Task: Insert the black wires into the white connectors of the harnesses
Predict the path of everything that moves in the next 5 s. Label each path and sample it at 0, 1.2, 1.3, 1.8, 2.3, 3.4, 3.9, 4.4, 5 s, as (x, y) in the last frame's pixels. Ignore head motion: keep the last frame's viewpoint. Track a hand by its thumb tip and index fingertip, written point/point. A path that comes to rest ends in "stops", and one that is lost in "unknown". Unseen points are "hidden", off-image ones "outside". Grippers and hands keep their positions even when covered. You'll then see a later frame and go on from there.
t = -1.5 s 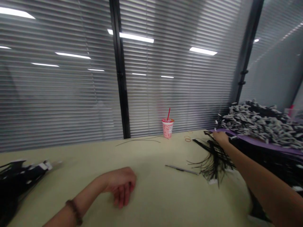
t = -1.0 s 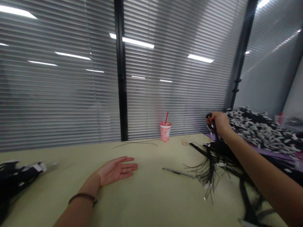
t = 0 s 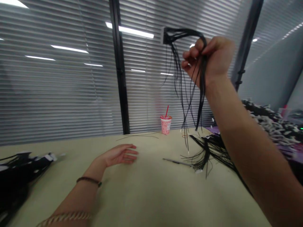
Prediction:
black wire harness with white connectors: (192, 69) (133, 141) (128, 136) (53, 125) (68, 131) (119, 150) (127, 148) (133, 145) (130, 150)
left hand: (133, 145)/(137, 147) (128, 107)/(128, 118) (119, 102)/(121, 112) (6, 93)/outside (39, 102)/(25, 108) (127, 111)/(130, 111) (132, 113)/(137, 110) (133, 115)/(131, 121) (136, 117)/(133, 125)
right hand: (206, 53)/(210, 59) (138, 119)/(136, 121) (138, 120)/(137, 121) (148, 126)/(150, 126) (149, 151)/(139, 142) (123, 157)/(125, 149) (131, 133)/(140, 136) (139, 127)/(145, 131) (136, 131)/(135, 133)

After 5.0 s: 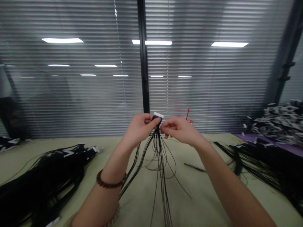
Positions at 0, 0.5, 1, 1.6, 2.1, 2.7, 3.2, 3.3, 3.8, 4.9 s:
black wire harness with white connectors: (157, 148) (157, 145) (160, 145) (160, 145) (163, 146) (164, 148) (165, 150) (165, 150) (164, 150) (159, 148)
left hand: (162, 119)/(159, 126) (152, 108)/(149, 115) (159, 113)/(155, 116) (160, 128)/(159, 114) (157, 125)/(153, 126) (158, 129)/(158, 127) (161, 132)/(159, 131) (161, 132)/(159, 131) (158, 133)/(157, 130) (162, 125)/(158, 126)
right hand: (162, 132)/(161, 134) (164, 134)/(160, 136) (157, 129)/(159, 125) (159, 131)/(158, 123) (164, 129)/(161, 128) (163, 136)/(163, 135) (167, 136)/(164, 137) (167, 136)/(164, 136) (169, 134)/(165, 134) (163, 133)/(162, 127)

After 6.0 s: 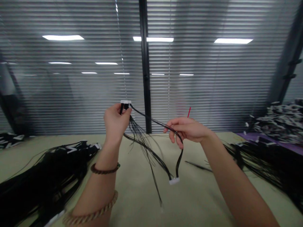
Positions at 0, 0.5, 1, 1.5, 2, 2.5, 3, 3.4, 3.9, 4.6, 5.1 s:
black wire harness with white connectors: (142, 136) (140, 130) (123, 129) (146, 147) (167, 149) (167, 157) (170, 158) (177, 150) (178, 148) (188, 138) (177, 154)
right hand: (171, 129)/(166, 133) (178, 147)/(163, 115) (176, 154)/(171, 149) (175, 125)/(172, 125) (173, 120)/(171, 122) (172, 122)/(168, 122) (172, 117)/(171, 118) (172, 114)/(175, 118) (178, 107)/(181, 113) (186, 102)/(188, 110) (173, 110)/(179, 120)

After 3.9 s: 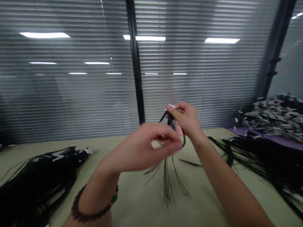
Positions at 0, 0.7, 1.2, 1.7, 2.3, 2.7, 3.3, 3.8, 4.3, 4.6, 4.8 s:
black wire harness with white connectors: (169, 148) (178, 138) (167, 155) (164, 152) (159, 156) (160, 154) (139, 155) (145, 144) (159, 134) (149, 182) (143, 198)
thin pen-like metal tool: (191, 163) (191, 163) (191, 163) (191, 163) (191, 163) (191, 163) (192, 163) (176, 137) (180, 139) stops
left hand: (178, 145)/(181, 143) (166, 130)/(167, 112) (167, 134)/(168, 134) (160, 116)/(158, 119) (156, 129)/(148, 136) (160, 132)/(161, 131) (137, 133)/(132, 138) (136, 118)/(138, 121) (139, 115)/(142, 118) (132, 162)/(131, 170) (128, 177)/(126, 188)
right hand: (167, 106)/(171, 113) (175, 101)/(178, 110) (162, 110)/(169, 120) (163, 112)/(168, 118) (159, 125)/(162, 131) (159, 127)/(161, 134) (180, 151)/(183, 152) (176, 135)/(177, 135) (169, 107)/(157, 119) (152, 144)/(146, 155) (144, 160)/(142, 166)

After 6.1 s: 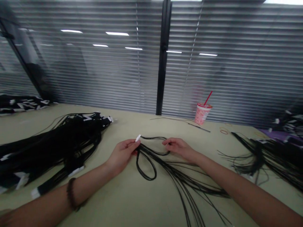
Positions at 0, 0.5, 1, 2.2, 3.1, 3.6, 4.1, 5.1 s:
black wire harness with white connectors: (162, 164) (166, 180) (167, 184) (171, 189) (173, 197) (175, 199) (175, 197) (169, 186)
left hand: (142, 141)/(143, 143) (150, 160)/(152, 158) (150, 163)/(155, 165) (151, 162)/(157, 162) (152, 170)/(157, 172) (153, 168)/(157, 174) (155, 170)/(159, 177) (151, 159)/(156, 155)
right hand: (166, 149)/(163, 144) (165, 144)/(164, 146) (167, 150)/(169, 151) (158, 165)/(157, 174) (159, 172)/(161, 177) (160, 176)/(161, 179) (160, 177)/(162, 181) (158, 164)/(155, 166)

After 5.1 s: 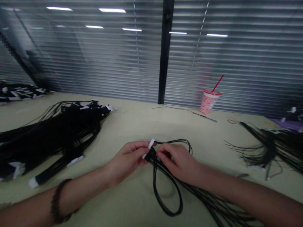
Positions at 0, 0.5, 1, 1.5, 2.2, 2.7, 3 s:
black wire harness with white connectors: (173, 178) (174, 170) (173, 169) (169, 180) (170, 183) stops
left hand: (153, 149)/(158, 146) (152, 147)/(156, 151) (152, 146)/(154, 148) (153, 149)/(154, 159) stops
right hand: (161, 155)/(158, 157) (172, 152)/(162, 151) (226, 100)/(221, 106) (162, 152)/(165, 158) (162, 165)/(171, 171) stops

